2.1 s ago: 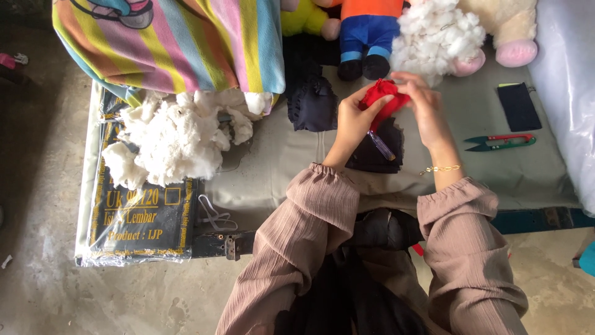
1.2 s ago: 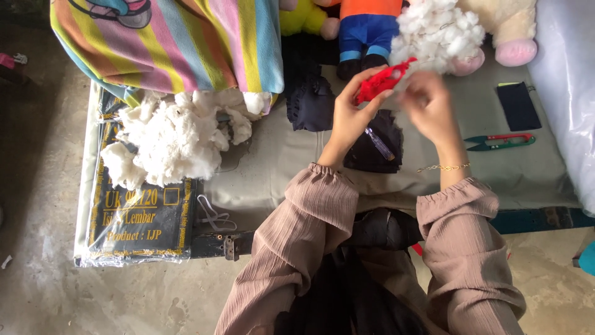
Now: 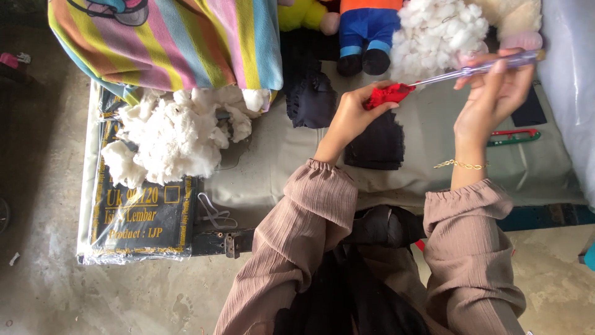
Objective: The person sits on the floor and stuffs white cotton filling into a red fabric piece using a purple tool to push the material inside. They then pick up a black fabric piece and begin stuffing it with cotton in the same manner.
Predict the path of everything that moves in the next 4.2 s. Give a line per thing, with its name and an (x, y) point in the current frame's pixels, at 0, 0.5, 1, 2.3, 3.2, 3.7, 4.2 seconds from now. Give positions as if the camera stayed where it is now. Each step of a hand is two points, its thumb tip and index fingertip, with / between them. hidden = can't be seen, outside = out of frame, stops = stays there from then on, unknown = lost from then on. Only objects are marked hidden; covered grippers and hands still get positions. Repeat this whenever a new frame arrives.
red fabric piece: (389, 96) (399, 107) (395, 105) (383, 106) (385, 107) (395, 110) (375, 84)
purple-handled screwdriver: (478, 69) (443, 75) (443, 69) (412, 75) (406, 83) (412, 82) (415, 98)
left hand: (395, 106)/(393, 86) (399, 113)/(401, 98) (397, 109)/(397, 96) (396, 107)/(390, 101) (390, 112)/(391, 93) (404, 123)/(395, 100) (383, 88)/(383, 71)
right hand: (500, 61)/(504, 53) (436, 77)/(438, 67) (444, 67)/(447, 58) (407, 75)/(406, 68) (407, 80)/(410, 71) (413, 75)/(416, 68) (409, 79)/(409, 79)

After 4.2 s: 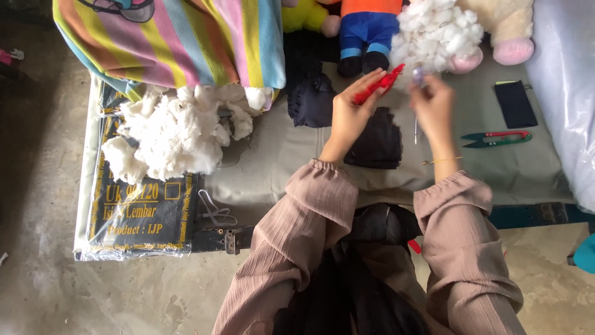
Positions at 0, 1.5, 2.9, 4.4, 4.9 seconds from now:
red fabric piece: (378, 86) (387, 96) (382, 95) (380, 100) (382, 94)
purple-handled screwdriver: (416, 100) (393, 121) hidden (440, 64) (461, 70)
left hand: (386, 90)/(386, 73) (395, 91)/(388, 83) (394, 108)/(386, 89) (386, 103)/(385, 96) (386, 91)/(385, 88)
right hand: (411, 82)/(411, 82) (396, 83)/(402, 78) (407, 100)/(406, 92) (426, 74)/(438, 58) (457, 68)/(466, 64)

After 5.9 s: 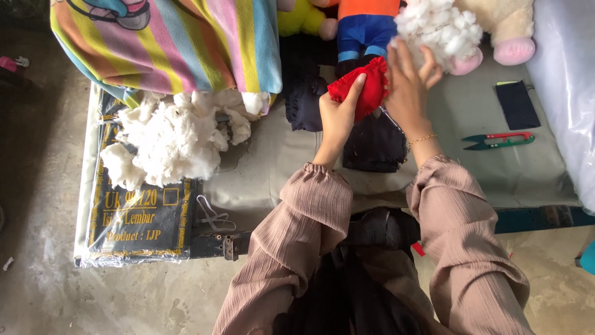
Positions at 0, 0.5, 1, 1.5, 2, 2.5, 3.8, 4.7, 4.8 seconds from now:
red fabric piece: (362, 87) (386, 116) (391, 118) (387, 118) (383, 131) (386, 131) (384, 121) (386, 129) (385, 129)
small white cotton tuft: hidden hidden (442, 59) (421, 84) (417, 80) (422, 84) (412, 100) (395, 98) (395, 102)
left hand: (359, 80)/(362, 87) (393, 119)/(391, 98) (388, 122)/(394, 107) (383, 109)/(390, 98) (383, 113)/(388, 100) (382, 118)/(394, 108) (384, 110)/(391, 101) (378, 114)/(386, 112) (378, 115)/(387, 113)
right hand: (384, 73)/(387, 44) (414, 62)/(412, 48) (445, 58)/(452, 41) (416, 93)/(419, 79) (414, 89)/(411, 75) (422, 84)/(414, 81) (387, 114)/(393, 108) (393, 108)/(393, 88) (392, 110)/(395, 96)

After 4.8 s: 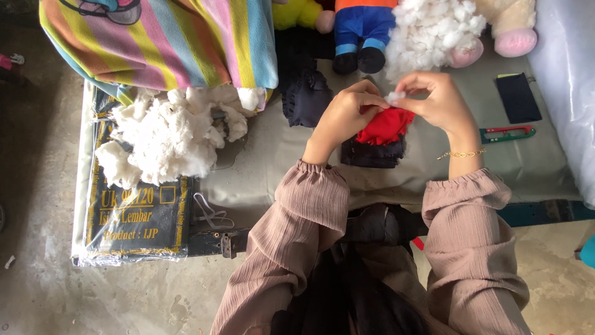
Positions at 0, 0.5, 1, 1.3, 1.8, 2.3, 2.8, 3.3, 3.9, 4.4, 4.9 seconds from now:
red fabric piece: (385, 125) (379, 126) (382, 127) (383, 117) (382, 114) (381, 108) (381, 106) (382, 102) (380, 97) (387, 112) (385, 111)
purple-handled screwdriver: (383, 101) (383, 101) (383, 101) (383, 101) (383, 101) (383, 101) (383, 101) (383, 101) (383, 101) (392, 100) (449, 55)
small white cotton tuft: (395, 97) (393, 111) (400, 107) (399, 102) (395, 103) (403, 95) (394, 92) (392, 91) (381, 87) (390, 107) (388, 101)
left hand: (378, 110)/(387, 108) (376, 106)/(384, 105) (378, 108)/(388, 110) (387, 115)/(380, 71) (388, 115)/(388, 91) (386, 110)/(385, 88) (387, 102)/(383, 84) (386, 96)/(382, 83) (381, 98)/(379, 83) (392, 121)/(390, 104) (387, 113)/(389, 102)
right hand: (392, 105)/(395, 91) (389, 113)/(387, 104) (389, 110)/(390, 101) (392, 108)/(394, 95) (396, 107)/(394, 100) (396, 106)/(394, 91) (395, 88)/(390, 90) (388, 118)/(388, 87) (409, 78)/(414, 64) (411, 113)/(402, 101) (428, 63)/(436, 55)

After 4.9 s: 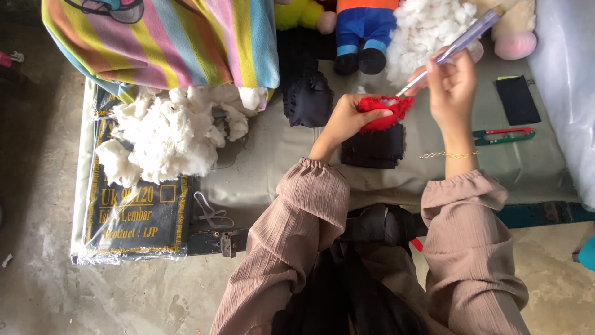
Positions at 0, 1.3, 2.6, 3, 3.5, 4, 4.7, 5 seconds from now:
red fabric piece: (385, 112) (385, 114) (384, 115) (376, 122) (384, 104) (383, 94) (382, 96) (383, 91)
purple-handled screwdriver: (450, 52) (424, 63) (422, 65) (406, 89) (432, 64) (449, 61) (456, 74) (453, 89)
left hand: (387, 114)/(389, 102) (391, 114)/(388, 102) (389, 115)/(387, 102) (385, 114)/(386, 105) (403, 117)/(394, 76) (400, 112)/(386, 82) (394, 109)/(379, 90) (390, 106)/(386, 72)
right hand: (428, 65)/(436, 57) (403, 80)/(406, 78) (399, 86)/(400, 84) (387, 110)/(388, 100) (404, 83)/(404, 77) (422, 75)/(423, 63) (431, 91)/(430, 82) (431, 102)/(424, 100)

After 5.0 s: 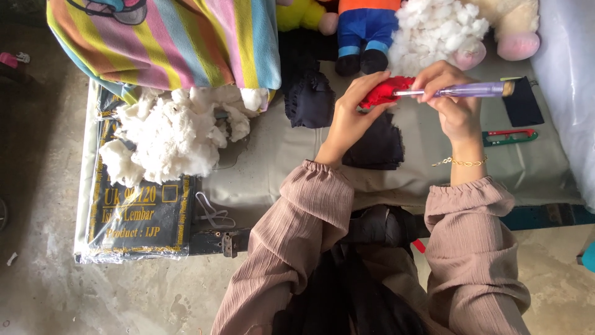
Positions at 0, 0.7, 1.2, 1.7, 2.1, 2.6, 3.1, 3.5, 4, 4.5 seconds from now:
red fabric piece: (385, 91) (382, 99) (387, 99) (387, 105) (382, 106) (387, 106) (390, 105) (390, 104) (393, 106) (384, 106)
purple-handled screwdriver: (456, 90) (438, 98) (469, 86) (452, 92) (433, 90) (443, 93) (447, 92) (451, 90) (448, 87) (432, 88)
left hand: (392, 107)/(388, 73) (392, 102)/(391, 82) (397, 108)/(393, 83) (397, 112)/(396, 91) (396, 111)/(395, 99) (397, 106)/(402, 91) (400, 110)/(400, 94) (395, 108)/(395, 94) (391, 109)/(392, 98) (392, 110)/(393, 100)
right hand: (433, 103)/(426, 101) (405, 102)/(403, 107) (444, 92)/(439, 95) (419, 105)/(414, 105) (404, 101)/(401, 105) (412, 101)/(407, 105) (417, 97)/(409, 99) (409, 99)/(402, 103) (408, 96)/(403, 102) (401, 95)/(398, 101)

